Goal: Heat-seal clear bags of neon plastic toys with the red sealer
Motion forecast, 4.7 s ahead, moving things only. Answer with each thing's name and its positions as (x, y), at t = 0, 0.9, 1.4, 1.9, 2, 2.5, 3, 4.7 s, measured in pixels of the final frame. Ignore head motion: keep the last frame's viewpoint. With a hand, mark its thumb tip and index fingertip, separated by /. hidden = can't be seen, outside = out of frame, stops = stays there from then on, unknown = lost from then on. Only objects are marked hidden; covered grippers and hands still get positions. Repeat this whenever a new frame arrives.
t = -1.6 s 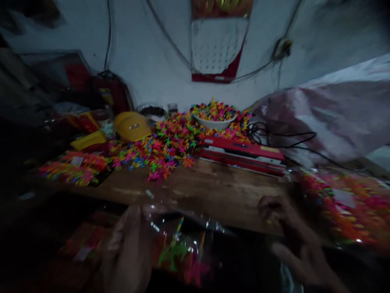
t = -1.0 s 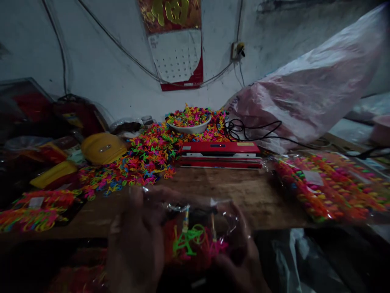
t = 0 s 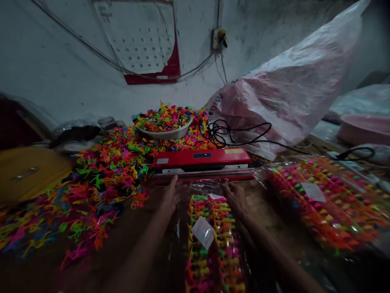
clear bag of neon plastic toys: (212, 243) (215, 237) (215, 232) (216, 229) (218, 227) (215, 228) (210, 229) (215, 234)
left hand: (176, 178)/(182, 183) (178, 179)/(178, 185) (178, 176)/(177, 181) (179, 176)/(177, 181) (177, 177)/(176, 181) (165, 181)/(165, 181) (186, 169)/(177, 169) (184, 188)/(185, 189)
right hand: (222, 184)/(223, 191) (230, 177)/(230, 187) (232, 174)/(230, 180) (232, 174)/(233, 179) (235, 175)/(238, 179) (199, 173)/(204, 176) (198, 173)/(201, 172) (227, 181)/(225, 188)

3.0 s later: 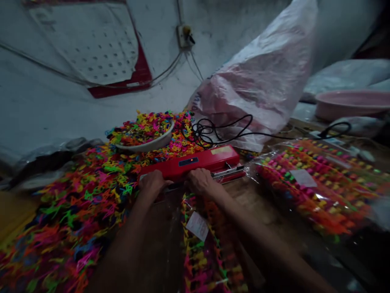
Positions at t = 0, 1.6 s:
red heat sealer: (191, 168) (181, 179)
left hand: (173, 180)/(163, 183) (172, 204)/(176, 203)
right hand: (187, 182)/(191, 179) (216, 187)/(216, 194)

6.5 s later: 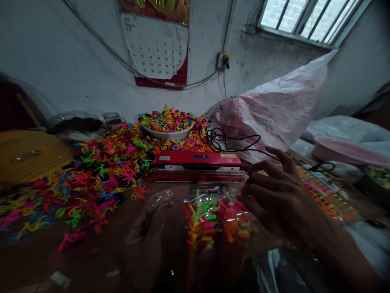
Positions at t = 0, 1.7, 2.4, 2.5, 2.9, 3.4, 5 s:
clear bag of neon plastic toys: (213, 240) (219, 241) (210, 223) (211, 224) (210, 222) (209, 215) (207, 215)
right hand: (243, 195)/(242, 197) (224, 177)/(223, 190) (226, 174)/(224, 185) (226, 175)/(225, 184) (224, 175)/(222, 180) (226, 174)/(225, 180) (200, 170)/(200, 167)

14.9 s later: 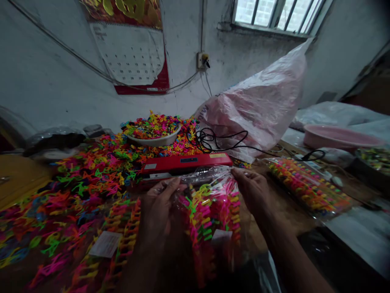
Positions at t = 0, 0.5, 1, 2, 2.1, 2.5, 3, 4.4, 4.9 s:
clear bag of neon plastic toys: (213, 224) (224, 217) (213, 240) (208, 232) (208, 232) (205, 231) (202, 225) stops
right hand: (233, 170)/(232, 176) (252, 173)/(255, 189) (219, 182)/(223, 190) (220, 178)/(219, 184) (220, 179)/(220, 185) (218, 177)/(219, 184) (218, 175)/(219, 179) (222, 189)/(218, 176) (196, 170)/(201, 170)

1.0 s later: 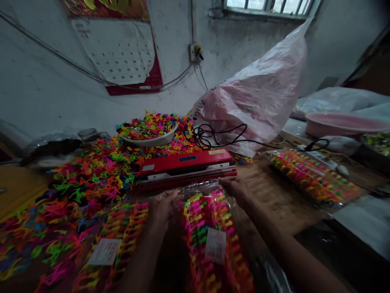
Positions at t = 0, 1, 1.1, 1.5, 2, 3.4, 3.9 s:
clear bag of neon plastic toys: (214, 240) (209, 230) (210, 231) (207, 230) (204, 223) stops
left hand: (180, 191)/(178, 193) (175, 183)/(175, 191) (175, 184)/(175, 190) (173, 185)/(173, 189) (171, 181)/(171, 184) (170, 181)/(170, 183) (165, 185)/(166, 186)
right hand: (218, 179)/(223, 187) (219, 175)/(219, 181) (219, 176)/(220, 181) (217, 174)/(219, 181) (217, 172)/(219, 175) (222, 185)/(218, 172) (194, 168)/(198, 168)

